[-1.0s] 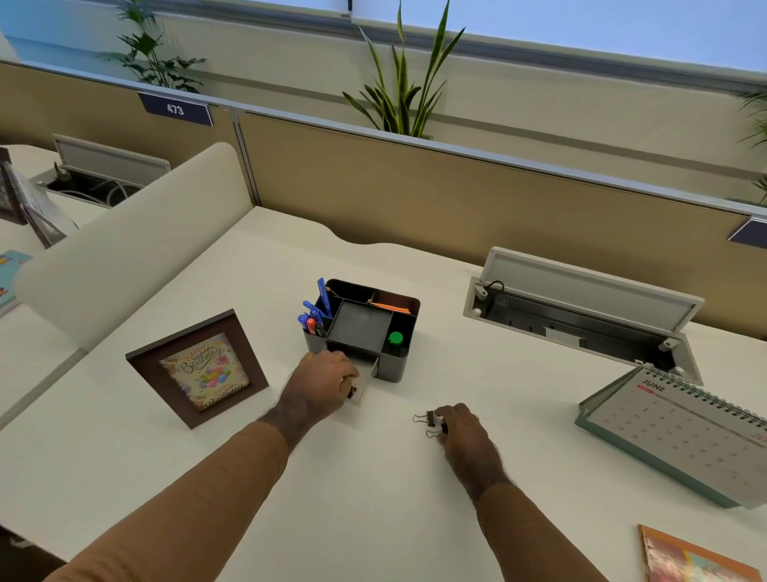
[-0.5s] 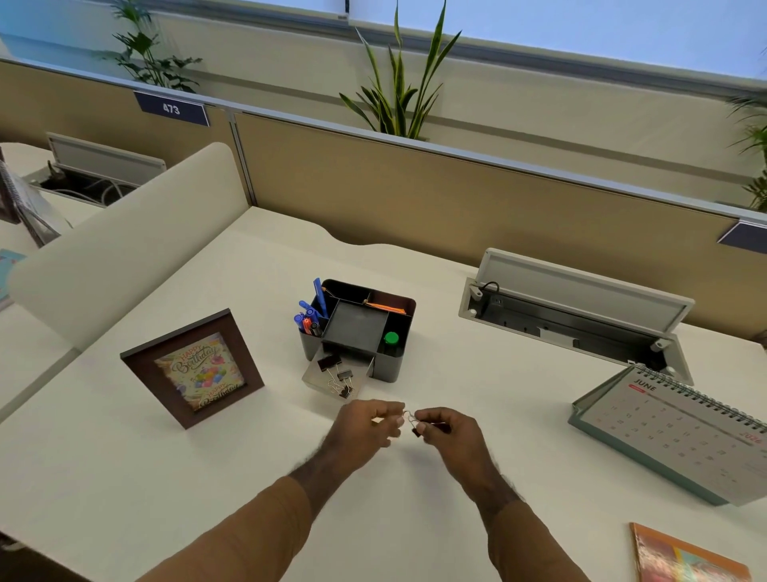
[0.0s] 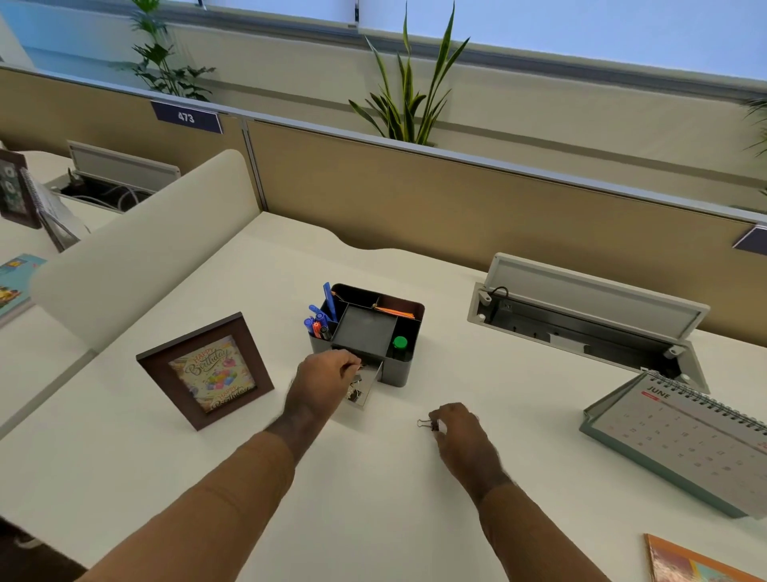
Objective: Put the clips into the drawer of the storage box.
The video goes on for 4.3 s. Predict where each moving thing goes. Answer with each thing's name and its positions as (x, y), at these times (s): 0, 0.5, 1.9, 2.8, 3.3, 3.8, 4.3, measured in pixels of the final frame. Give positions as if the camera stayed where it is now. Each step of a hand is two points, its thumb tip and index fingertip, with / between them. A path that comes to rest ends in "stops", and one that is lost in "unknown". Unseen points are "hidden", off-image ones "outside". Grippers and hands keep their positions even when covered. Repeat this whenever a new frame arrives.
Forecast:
small translucent drawer: (360, 384) (360, 384) (360, 384) (344, 382) (346, 376) (353, 365) (357, 369)
black binder clip: (431, 425) (430, 426) (362, 379) hidden hidden hidden hidden
left hand: (354, 364)/(358, 360) (342, 378)/(345, 383) (357, 367)/(358, 373) (325, 377)/(327, 368) (339, 408)/(339, 389) (359, 381)/(350, 358) (373, 393)/(362, 365)
right hand: (438, 431)/(429, 417) (447, 445)/(437, 442) (418, 395)/(416, 385) (379, 373)/(378, 342) (375, 377)/(376, 347) (377, 378)/(375, 347) (394, 396)/(402, 354)

